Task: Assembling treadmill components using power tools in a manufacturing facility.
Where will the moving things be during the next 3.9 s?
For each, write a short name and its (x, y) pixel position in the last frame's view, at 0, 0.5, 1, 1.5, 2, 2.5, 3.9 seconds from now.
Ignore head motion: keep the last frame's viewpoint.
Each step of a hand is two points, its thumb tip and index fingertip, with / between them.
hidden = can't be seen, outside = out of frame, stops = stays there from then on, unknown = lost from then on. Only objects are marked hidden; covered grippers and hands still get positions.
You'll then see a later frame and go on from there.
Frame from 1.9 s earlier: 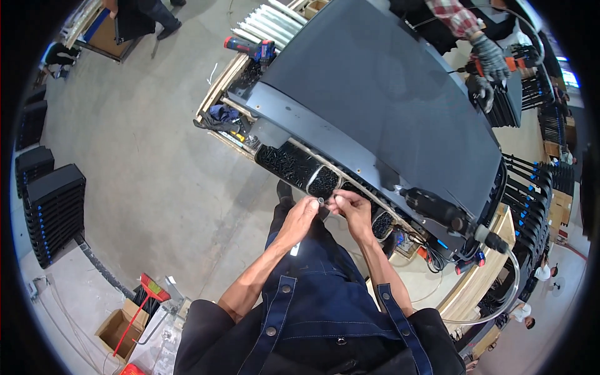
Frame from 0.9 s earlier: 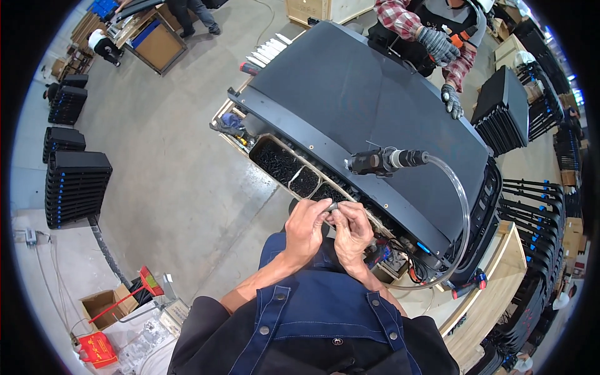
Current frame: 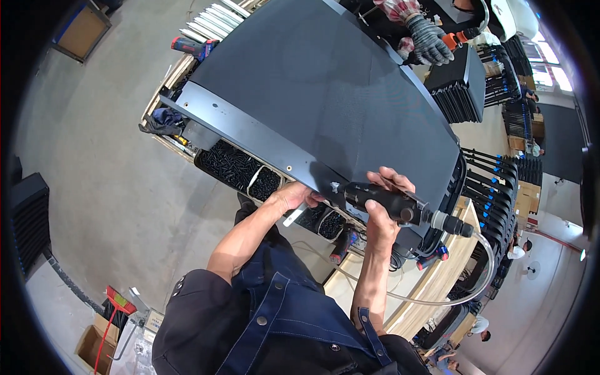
black pneumatic impact driver: (389, 202) (378, 205) (380, 215) stops
left hand: (325, 179)/(328, 184) (322, 184)/(324, 188) (313, 174)/(316, 179) (323, 180)/(325, 185) (320, 178)/(321, 182) stops
right hand: (369, 204)/(396, 173) (357, 202)/(391, 170) (397, 252)/(419, 236) (407, 255)/(418, 248) (404, 252)/(417, 242) (403, 253)/(414, 249) (405, 254)/(413, 246)

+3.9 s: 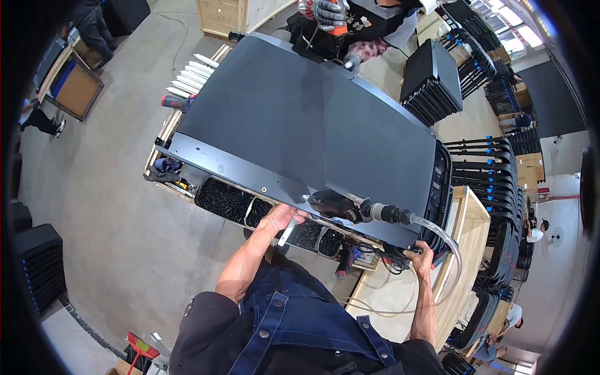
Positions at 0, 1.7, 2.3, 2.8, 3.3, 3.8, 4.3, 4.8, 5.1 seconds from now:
black pneumatic impact driver: (341, 206) (341, 206) (342, 184) (334, 188) (330, 189) (333, 186) (343, 189) (381, 217) (381, 288)
silver wrench: (287, 232) (288, 229) (289, 225) (294, 228) (296, 228) (310, 220) (269, 210) (262, 213) (258, 215)
left hand: (302, 196)/(304, 199) (303, 195)/(303, 199) (305, 195)/(301, 197) (307, 193)/(308, 192) (309, 194)/(309, 191) (300, 191)/(310, 194) (263, 216)/(262, 212) (220, 180)/(238, 172) (219, 167)/(227, 161)
right hand: (407, 253)/(414, 244) (356, 230)/(378, 192) (319, 185)/(336, 158) (316, 191)/(333, 170) (313, 192)/(329, 171) (311, 193)/(324, 157) (316, 185)/(330, 165) (377, 213)/(392, 197) (387, 278)/(391, 280)

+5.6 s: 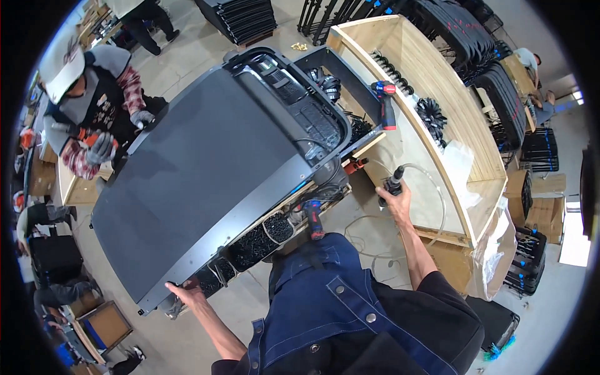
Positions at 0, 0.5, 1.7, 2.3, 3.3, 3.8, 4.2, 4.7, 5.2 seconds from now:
black pneumatic impact driver: (391, 187) (357, 178) (378, 147) stops
orange pneumatic screwdriver: (353, 166) (353, 166) (353, 166) (366, 167) (392, 219) (420, 244) (378, 267) (306, 274) (333, 221)
small black screws: hidden hidden hidden hidden hidden (252, 246) (250, 250) (268, 271) (285, 249)
left hand: (165, 282)/(172, 273) (171, 267)/(178, 258) (170, 272)/(177, 264) (240, 262)/(243, 264) (247, 250)/(246, 242) (245, 242)/(248, 238) (247, 247)/(248, 245) (262, 274)/(269, 269) (280, 253)/(287, 249)
right hand: (379, 189)/(388, 184) (355, 185)/(358, 173) (383, 162)/(387, 157) (354, 171)/(357, 166) (399, 212)/(397, 208) (444, 230)/(427, 215) (390, 258)/(391, 227) (312, 261)/(314, 234) (335, 205)/(334, 187)

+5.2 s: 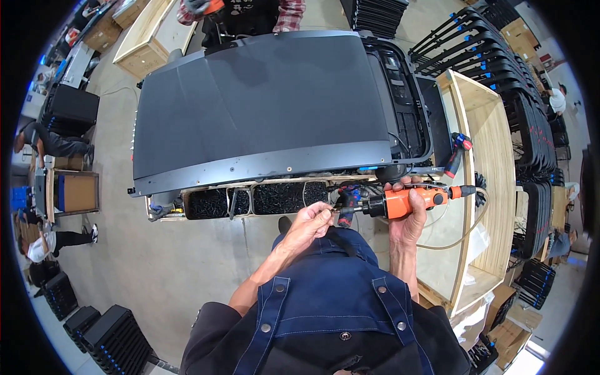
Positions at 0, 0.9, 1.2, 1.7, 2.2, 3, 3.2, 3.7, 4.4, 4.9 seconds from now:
orange pneumatic screwdriver: (408, 202) (447, 167) (416, 155) (417, 146) (433, 157) (425, 160) (415, 159) (403, 143) (428, 144) (408, 104)
small black screws: (333, 210) (386, 166) (380, 166) hidden hidden hidden hidden hidden hidden hidden
left hand: (328, 210)/(333, 211) (379, 163)/(384, 170) (377, 169)/(383, 176) (368, 191)/(372, 193) (360, 189)/(366, 192) (370, 144)/(377, 143) (416, 177)/(408, 134) (407, 157)/(402, 120) (382, 163)/(380, 158) (380, 161)/(376, 159)
right hand: (413, 192)/(415, 179) (431, 163)/(443, 146) (393, 157)/(399, 138) (393, 150)/(400, 132) (412, 154)/(428, 136) (405, 150)/(422, 137) (389, 149)/(408, 135) (385, 140)/(400, 128) (408, 137)/(420, 121) (397, 113)/(400, 99)

